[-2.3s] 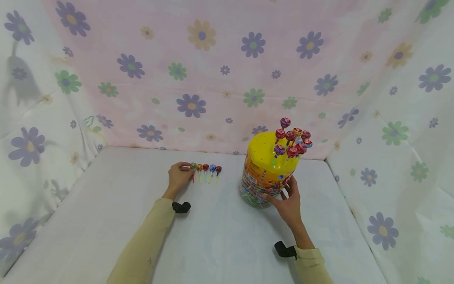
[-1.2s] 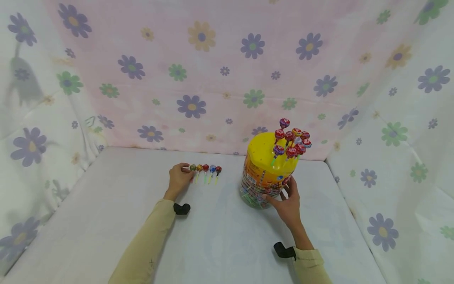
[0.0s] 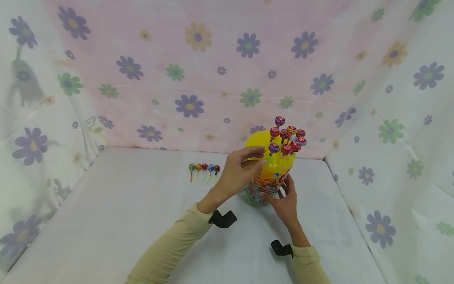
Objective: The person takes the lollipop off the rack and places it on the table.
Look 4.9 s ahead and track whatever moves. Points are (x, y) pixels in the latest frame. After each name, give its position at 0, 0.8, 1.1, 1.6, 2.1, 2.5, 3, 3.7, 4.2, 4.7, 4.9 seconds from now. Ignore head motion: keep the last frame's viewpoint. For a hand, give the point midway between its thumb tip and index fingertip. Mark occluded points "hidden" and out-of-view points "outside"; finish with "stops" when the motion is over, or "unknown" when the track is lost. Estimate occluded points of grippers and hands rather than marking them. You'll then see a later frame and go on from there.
purple lollipop with green stick: (274, 148) (274, 150) (275, 147) (263, 150) (238, 159) (220, 169) (203, 177) (182, 177) (183, 171) (183, 167) (183, 167)
left hand: (260, 156) (268, 151) (268, 148) (258, 152) (234, 162) (216, 172) (199, 179) (178, 179) (178, 173) (179, 169) (179, 168)

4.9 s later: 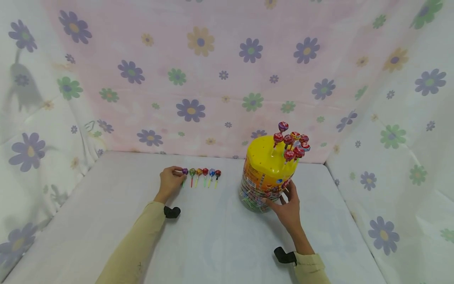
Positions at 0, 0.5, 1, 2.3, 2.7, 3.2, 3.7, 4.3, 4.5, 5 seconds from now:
red lollipop with yellow stick: (278, 138) (278, 138) (278, 138) (278, 138) (276, 138) (273, 135) (255, 144) (214, 170) (201, 174) (179, 177)
left hand: (180, 173) (178, 173) (192, 162) (270, 142) (273, 140) (269, 138) (251, 146) (211, 171) (197, 176) (175, 178)

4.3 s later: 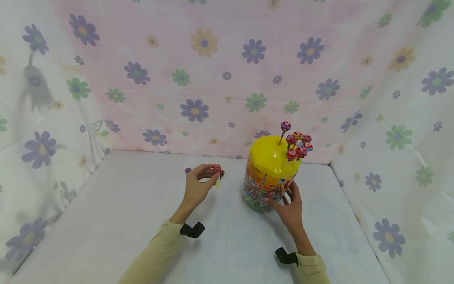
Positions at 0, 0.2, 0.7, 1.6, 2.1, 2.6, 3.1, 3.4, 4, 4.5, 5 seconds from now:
red lollipop with yellow stick: (216, 169) (203, 173) (183, 176) (181, 171) stops
purple lollipop with red stick: (285, 127) (285, 127) (285, 127) (285, 127) (285, 127) (285, 127) (285, 127) (285, 127) (285, 127) (286, 129) (273, 125)
left hand: (214, 170) (200, 175) (179, 177) (176, 172) (175, 171) (195, 164) (231, 152) (251, 144) (276, 131) (280, 130) (269, 128)

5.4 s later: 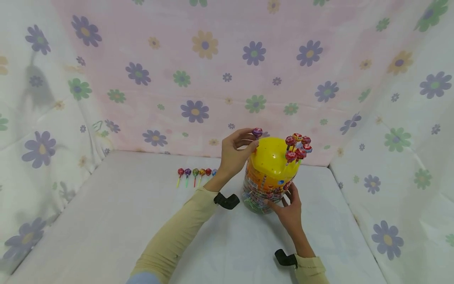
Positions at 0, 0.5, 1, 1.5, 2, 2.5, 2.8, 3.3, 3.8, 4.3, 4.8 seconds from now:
purple lollipop with red stick: (257, 133) (227, 148) (205, 176) (216, 184) stops
left hand: (251, 137) (222, 151) (200, 178) (211, 186) (212, 187) (220, 180) (242, 172) (269, 160) (283, 157) (288, 159) (281, 158)

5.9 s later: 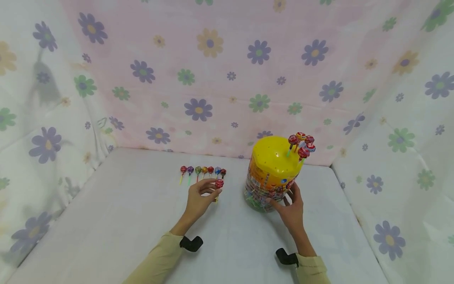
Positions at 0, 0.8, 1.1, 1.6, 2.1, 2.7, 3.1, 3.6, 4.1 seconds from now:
red lollipop with yellow stick: (219, 184) (209, 183) stops
left hand: (215, 186) (206, 185) (207, 182) (207, 182) (226, 174) (269, 154) (288, 139) (291, 144) (288, 142)

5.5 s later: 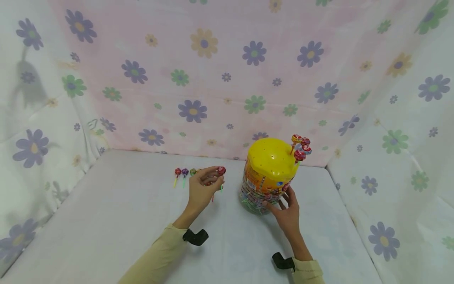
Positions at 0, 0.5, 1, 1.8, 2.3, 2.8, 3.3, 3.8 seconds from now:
dark red lollipop with green stick: (221, 171) (203, 184) stops
left hand: (217, 173) (199, 184) (195, 186) (196, 187) (200, 183) (241, 157) (278, 137) (288, 135)

